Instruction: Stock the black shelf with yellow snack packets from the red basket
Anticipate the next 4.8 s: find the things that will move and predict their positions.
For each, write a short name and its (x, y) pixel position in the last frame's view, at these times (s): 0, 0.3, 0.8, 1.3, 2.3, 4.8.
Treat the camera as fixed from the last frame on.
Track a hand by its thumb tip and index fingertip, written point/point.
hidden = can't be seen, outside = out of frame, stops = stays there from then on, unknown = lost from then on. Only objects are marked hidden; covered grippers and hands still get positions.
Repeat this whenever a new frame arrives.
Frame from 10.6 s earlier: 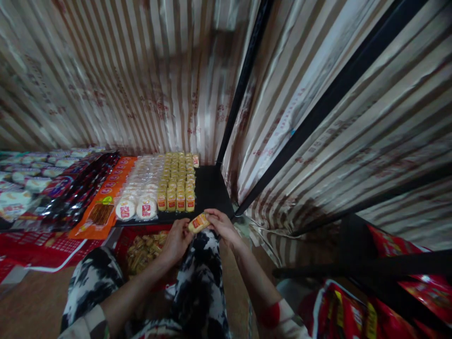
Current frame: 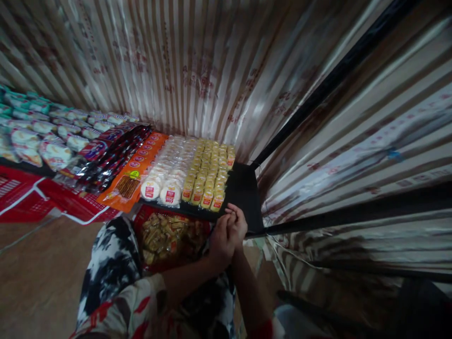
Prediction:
left hand: (229, 230)/(231, 219) (193, 246)/(197, 240) (159, 252)/(157, 249) (168, 244)/(174, 238) (210, 224)/(207, 216) unknown
right hand: (228, 218)/(224, 210) (196, 238)/(189, 232) (168, 259)/(164, 258) (179, 236)/(172, 239) (233, 233)/(232, 223) unknown

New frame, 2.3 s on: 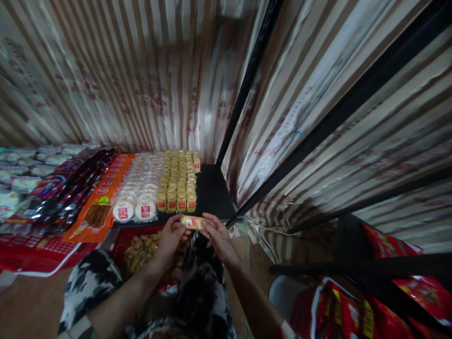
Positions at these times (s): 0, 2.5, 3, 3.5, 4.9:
yellow snack packet: (192, 222) hidden (198, 167) stops

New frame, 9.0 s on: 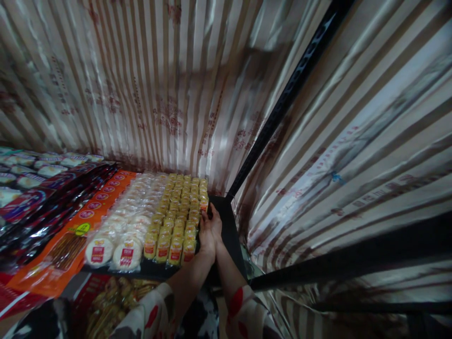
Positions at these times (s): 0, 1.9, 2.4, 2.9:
yellow snack packet: hidden hidden (139, 316) (176, 300)

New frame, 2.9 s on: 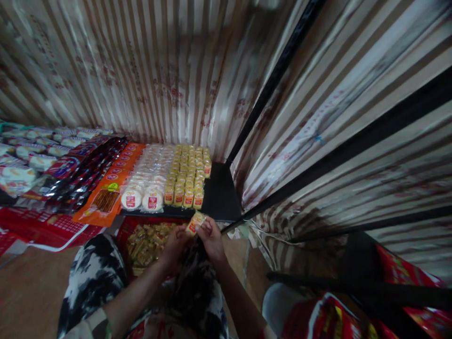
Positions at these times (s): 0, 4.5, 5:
yellow snack packet: (196, 223) (209, 172) (209, 172)

